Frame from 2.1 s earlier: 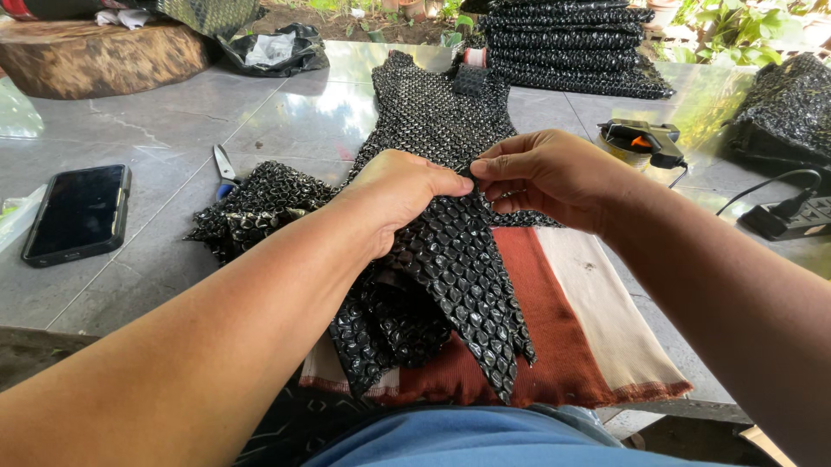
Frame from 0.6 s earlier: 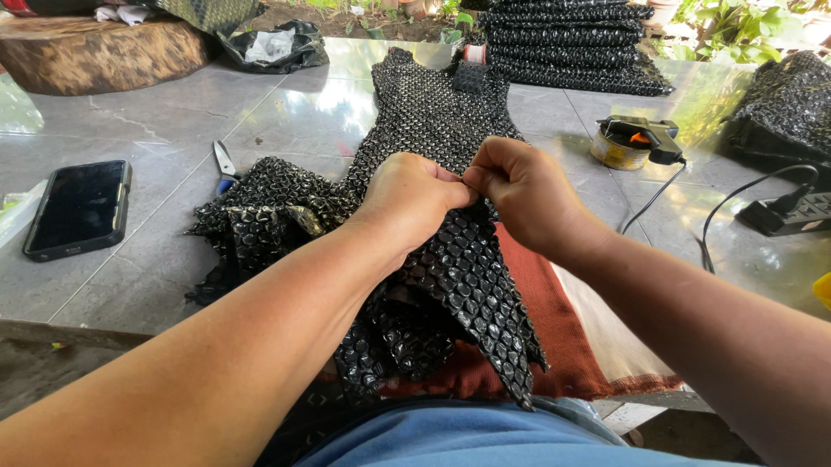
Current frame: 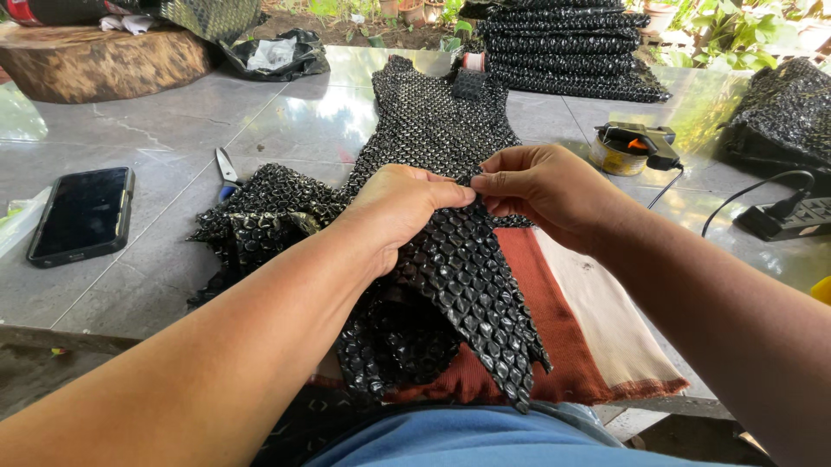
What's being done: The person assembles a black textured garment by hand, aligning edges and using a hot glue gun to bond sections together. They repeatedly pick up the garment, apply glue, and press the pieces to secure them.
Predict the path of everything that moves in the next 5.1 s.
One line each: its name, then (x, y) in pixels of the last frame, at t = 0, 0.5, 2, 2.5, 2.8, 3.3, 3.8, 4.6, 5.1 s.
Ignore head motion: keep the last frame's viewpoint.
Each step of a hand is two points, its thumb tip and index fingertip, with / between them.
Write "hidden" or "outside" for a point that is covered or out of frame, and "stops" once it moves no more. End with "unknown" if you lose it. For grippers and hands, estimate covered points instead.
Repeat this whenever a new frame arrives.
folded black bubble wrap piece: (452, 285) (464, 283) (464, 290) (451, 287) (454, 286) (462, 300) (458, 307) (448, 299) (444, 300)
black hot glue gun with orange trigger: (641, 139) (641, 139) (641, 139) (641, 139) (640, 139) (639, 139) (628, 108) (535, 203) (533, 198)
left hand: (470, 194)/(467, 198) (463, 183)/(466, 195) (471, 195)/(470, 205) (460, 184)/(467, 222) (464, 197)/(458, 215) (476, 234)/(454, 216) (515, 251)/(457, 218) (437, 220)/(436, 196) (431, 236)/(433, 225)
right hand: (479, 179)/(474, 185) (478, 185)/(476, 186) (482, 176)/(476, 188) (503, 157)/(492, 179) (593, 139)/(591, 135) (661, 134)/(664, 152) (656, 121)/(630, 136) (568, 201)/(552, 217) (562, 199)/(557, 209)

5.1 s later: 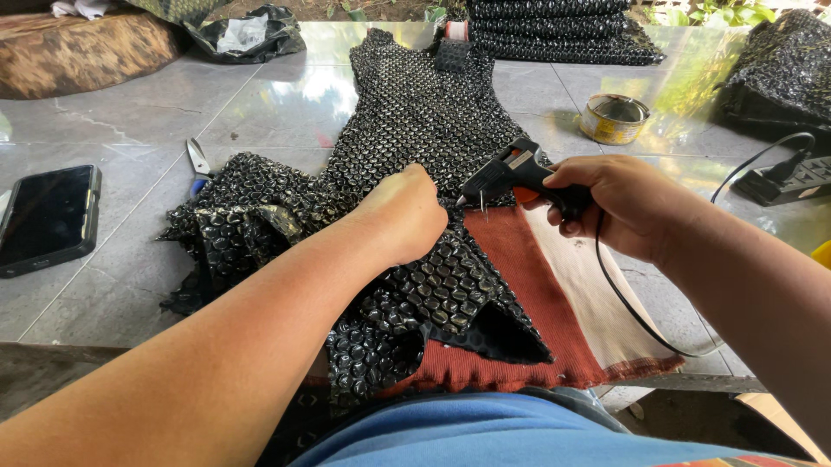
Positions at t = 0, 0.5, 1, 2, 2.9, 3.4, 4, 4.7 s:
folded black bubble wrap piece: (435, 288) (443, 295) (450, 307) (447, 300) (434, 287) stops
black hot glue gun with orange trigger: (522, 176) (554, 147) (552, 159) (563, 161) (522, 183) (518, 182) (515, 180) (523, 182)
left hand: (418, 222)/(419, 210) (450, 218)/(441, 219) (467, 237)/(453, 235) (455, 226)/(436, 197) (433, 212)/(404, 186) (432, 214)/(405, 187) (432, 215)/(406, 187) (434, 216)/(415, 197)
right hand: (552, 176)/(548, 186) (589, 146)/(581, 154) (588, 161)/(578, 173) (587, 172)/(565, 181) (530, 177)/(524, 193) (522, 179)/(519, 192) (521, 176)/(515, 188) (533, 177)/(525, 190)

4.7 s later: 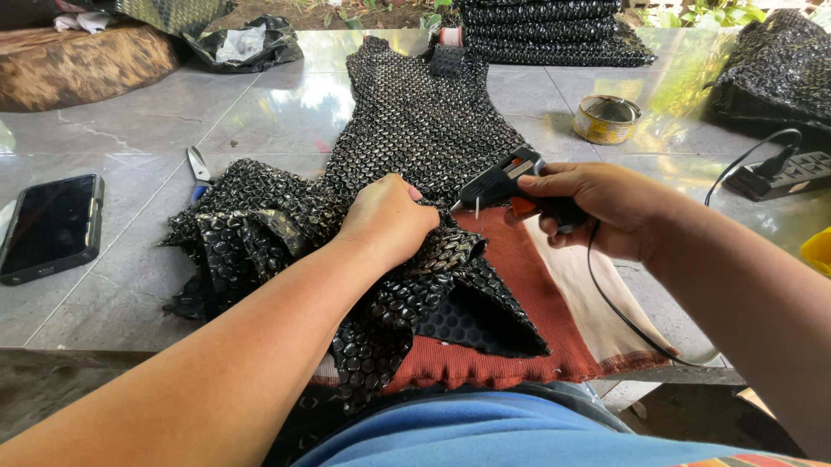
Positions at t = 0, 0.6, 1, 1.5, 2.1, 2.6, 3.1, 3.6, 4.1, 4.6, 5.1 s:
folded black bubble wrap piece: (431, 288) (449, 301) (450, 302) (443, 301) (435, 287) (443, 293) (442, 294) (454, 305) stops
black hot glue gun with orange trigger: (514, 182) (551, 178) (562, 172) (562, 173) (556, 176) (608, 133) (623, 110) (634, 111) stops
left hand: (430, 218)/(411, 200) (440, 232)/(442, 228) (448, 234)/(448, 231) (451, 230)/(442, 222) (437, 179)/(412, 182) (449, 209)/(433, 194) (438, 188)/(435, 179) (453, 214)/(453, 173) (443, 215)/(445, 182) (455, 223)/(447, 186) (456, 223)/(450, 185)
right hand: (526, 177)/(519, 190) (566, 172)/(555, 190) (575, 168)/(561, 185) (576, 170)/(563, 185) (578, 170)/(560, 187) (618, 127)/(606, 142) (650, 97)/(645, 114) (485, 208)/(462, 204) (511, 187)/(478, 176) (488, 220)/(480, 211) (492, 177)/(505, 197)

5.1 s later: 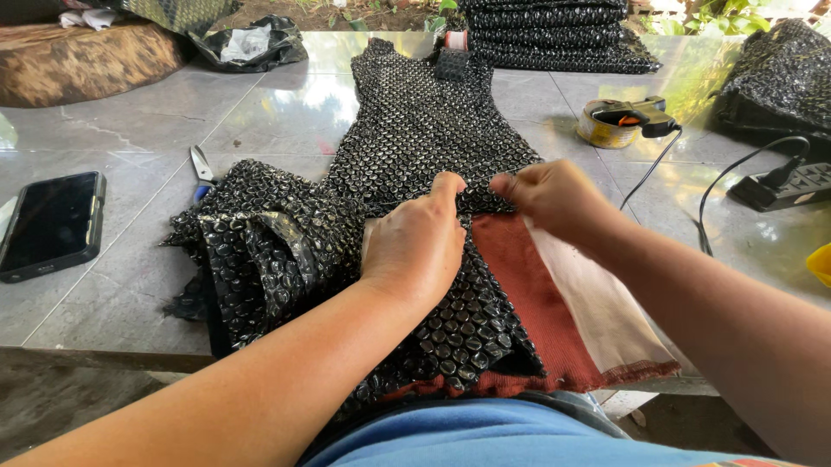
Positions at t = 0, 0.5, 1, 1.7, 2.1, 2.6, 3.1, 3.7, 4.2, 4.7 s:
folded black bubble wrap piece: (457, 311) (446, 302) (441, 278) (437, 297) (440, 308) (438, 308) (430, 314) (440, 308) stops
left hand: (458, 227)/(452, 189) (444, 199)/(422, 183) (497, 150)/(494, 160) (489, 178)/(485, 194) (492, 184)/(496, 202) (501, 201)/(493, 210) (484, 187)/(504, 209) (509, 203)/(490, 206) (485, 171)/(504, 182) (484, 196)/(479, 206)
right hand: (494, 183)/(506, 203) (462, 223)/(473, 232) (527, 139)/(504, 126) (527, 124)/(495, 126) (496, 168)/(499, 177) (497, 160)/(491, 184) (509, 190)/(491, 177) (507, 180)/(522, 206) (506, 176)/(495, 164) (490, 180)/(487, 205)

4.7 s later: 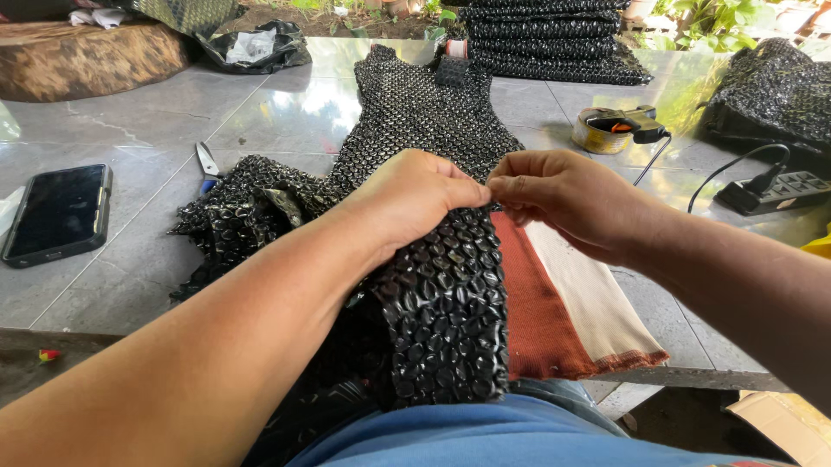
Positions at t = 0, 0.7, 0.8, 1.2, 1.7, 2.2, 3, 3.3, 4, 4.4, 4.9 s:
folded black bubble wrap piece: (441, 298) (444, 291) (445, 291) (449, 296) (443, 293) (534, 248) (515, 267) (512, 268) (494, 260) stops
black hot glue gun with orange trigger: (628, 123) (628, 123) (628, 123) (628, 123) (628, 123) (628, 123) (628, 123) (628, 123) (623, 125) (623, 126) (615, 81)
left hand: (485, 195)/(481, 204) (449, 162)/(449, 175) (450, 165)/(451, 176) (440, 148)/(456, 174) (440, 133)/(450, 157) (468, 158)/(464, 162) (449, 174)/(445, 144) (434, 175)/(454, 164) (454, 157)/(471, 169) (450, 151)/(477, 172) (449, 154)/(485, 172)
right hand: (491, 180)/(488, 204) (468, 191)/(456, 215) (464, 193)/(451, 215) (458, 211)/(445, 220) (464, 203)/(451, 208) (512, 199)/(487, 199) (501, 187)/(491, 169) (508, 180)/(487, 170) (593, 129)/(602, 132) (634, 122)/(641, 137) (635, 103)/(609, 112)

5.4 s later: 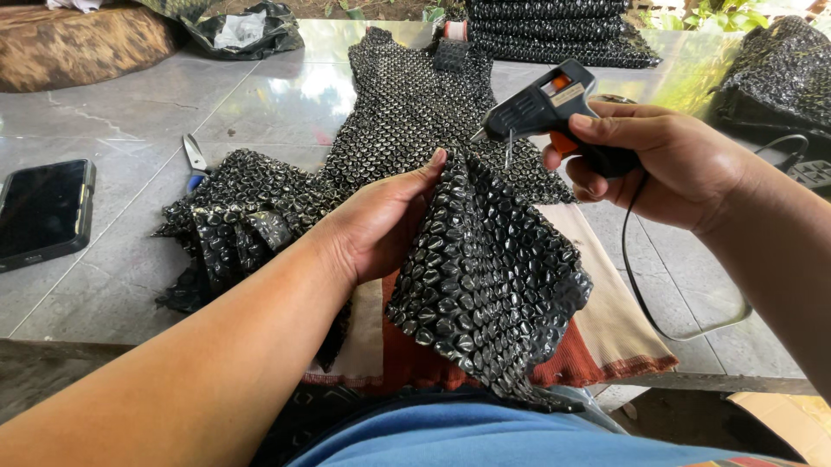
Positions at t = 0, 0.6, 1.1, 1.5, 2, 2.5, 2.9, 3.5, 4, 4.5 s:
folded black bubble wrap piece: (484, 272) (486, 273) (480, 270) (473, 263) (464, 261) (466, 264) (466, 271) (463, 278) (459, 275) (497, 227)
black hot glue gun with orange trigger: (552, 112) (541, 110) (561, 87) (655, 85) (635, 112) stops
left hand: (440, 152)/(479, 176) (443, 154)/(475, 171) (443, 158)/(472, 172) (462, 142)/(478, 165) (478, 130)/(485, 159) (485, 139)/(452, 119) (493, 143)/(454, 112) (500, 152)/(454, 117) (488, 143)/(487, 139) (420, 146)/(419, 160)
right hand: (581, 117)/(561, 133) (561, 122)/(548, 144) (584, 94)/(565, 116) (675, 76)/(648, 97) (657, 57)/(669, 56) (498, 116)/(490, 135) (517, 99)/(486, 140) (537, 78)/(515, 130) (515, 121)/(519, 148) (540, 131)/(538, 215)

